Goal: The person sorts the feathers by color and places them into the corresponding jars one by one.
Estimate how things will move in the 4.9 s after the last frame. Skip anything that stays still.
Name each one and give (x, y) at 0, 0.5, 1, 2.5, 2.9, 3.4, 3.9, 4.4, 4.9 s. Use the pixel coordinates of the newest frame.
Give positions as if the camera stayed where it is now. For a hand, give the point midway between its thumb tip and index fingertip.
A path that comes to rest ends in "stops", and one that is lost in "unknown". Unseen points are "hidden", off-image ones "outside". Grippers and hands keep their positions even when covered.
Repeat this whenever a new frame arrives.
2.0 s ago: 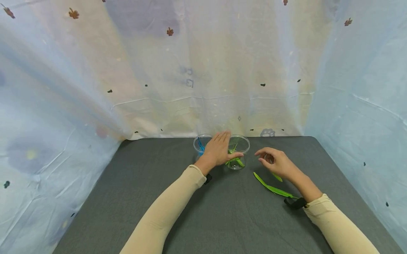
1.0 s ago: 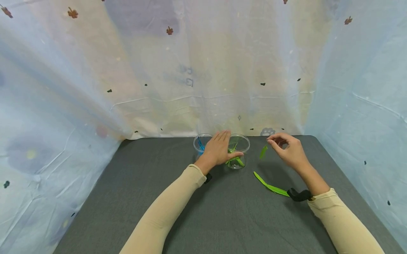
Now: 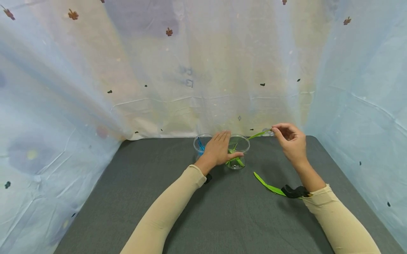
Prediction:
green feather: (258, 135) (248, 138) (239, 146) hidden hidden hidden hidden hidden hidden
right hand: (272, 129) (259, 133) (251, 137) (275, 164) (285, 174) (293, 188) (299, 201) stops

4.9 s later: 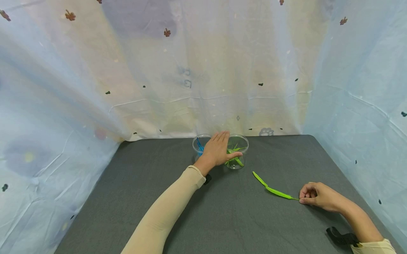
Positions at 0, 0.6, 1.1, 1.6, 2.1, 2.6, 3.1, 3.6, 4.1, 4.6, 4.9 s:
long green feather: (280, 194) (284, 186) (278, 176) (276, 155) (271, 146) (263, 140) (250, 141) (241, 143) (237, 148) stops
right hand: (299, 202) (299, 195) (294, 179) (293, 161) (287, 150) (280, 143) (265, 141) (252, 141) (245, 142) (253, 144) (258, 154)

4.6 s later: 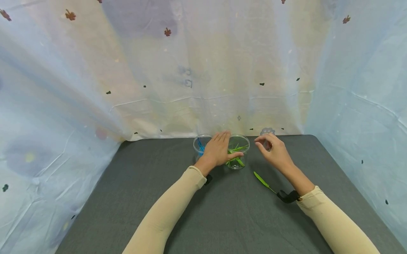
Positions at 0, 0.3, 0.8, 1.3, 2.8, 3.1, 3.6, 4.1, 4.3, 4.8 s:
green feather: (262, 181) (262, 181) (262, 181) (262, 181) (263, 167) (265, 158) (264, 141) (261, 142) (258, 142) (251, 144)
right hand: (254, 144) (259, 155) (266, 176) (269, 191) (273, 174) (275, 163) (276, 149) (274, 143) (272, 142) (263, 142)

